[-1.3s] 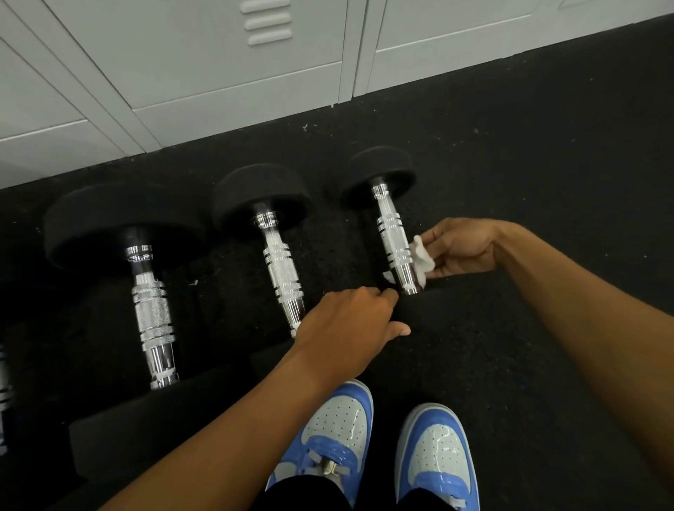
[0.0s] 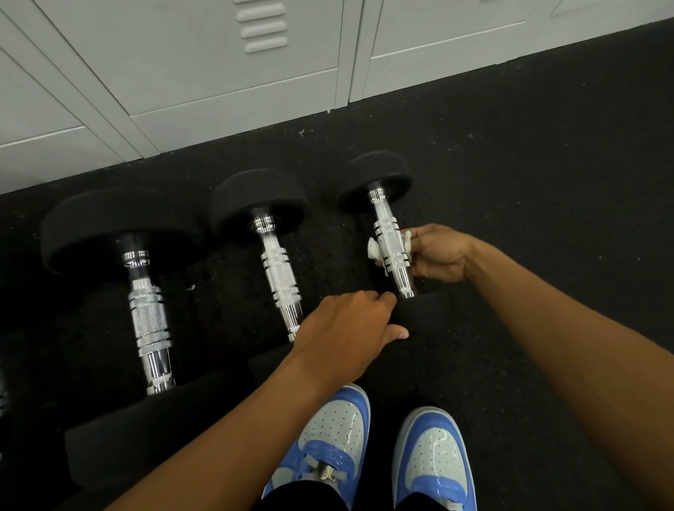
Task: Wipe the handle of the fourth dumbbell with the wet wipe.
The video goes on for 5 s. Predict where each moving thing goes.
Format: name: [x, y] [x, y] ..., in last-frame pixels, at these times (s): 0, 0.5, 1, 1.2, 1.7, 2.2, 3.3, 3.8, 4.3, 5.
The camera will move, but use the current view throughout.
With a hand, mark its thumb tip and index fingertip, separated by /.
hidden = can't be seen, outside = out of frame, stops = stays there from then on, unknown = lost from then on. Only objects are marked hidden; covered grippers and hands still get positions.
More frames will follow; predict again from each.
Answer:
white wet wipe: [389, 248] [389, 249] [394, 240] [384, 244] [397, 249] [395, 243] [391, 237] [386, 231] [390, 232] [391, 225]
left hand: [417, 320]/[395, 296] [414, 320]/[396, 292] [416, 319]/[397, 294] [419, 318]/[403, 289] stops
right hand: [395, 255]/[374, 247] [395, 253]/[374, 247] [401, 241]/[383, 237] [387, 246]/[371, 244] [402, 252]/[383, 245] [403, 253]/[383, 244] [402, 248]/[376, 239] [393, 234]/[371, 231] [397, 236]/[376, 234] [396, 226]/[378, 224]

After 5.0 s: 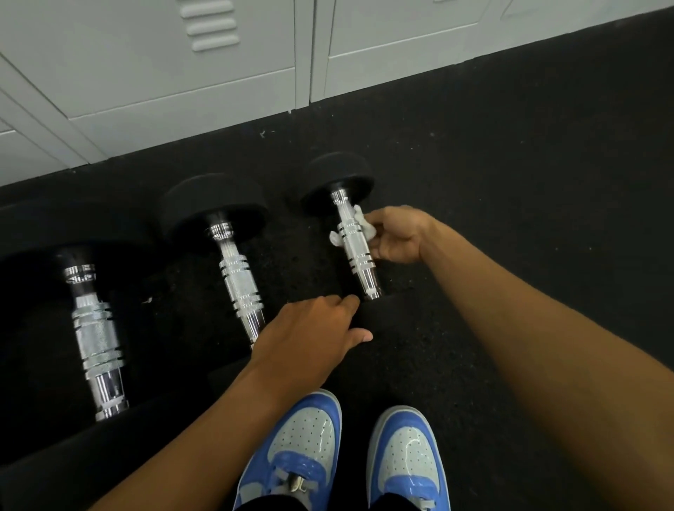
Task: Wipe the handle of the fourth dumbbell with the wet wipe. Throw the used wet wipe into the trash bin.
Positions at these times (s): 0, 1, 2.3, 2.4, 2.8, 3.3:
white wet wipe: [356, 227] [353, 212] hidden hidden hidden hidden
right hand: [360, 227]/[343, 226] [350, 211]/[342, 209] unknown

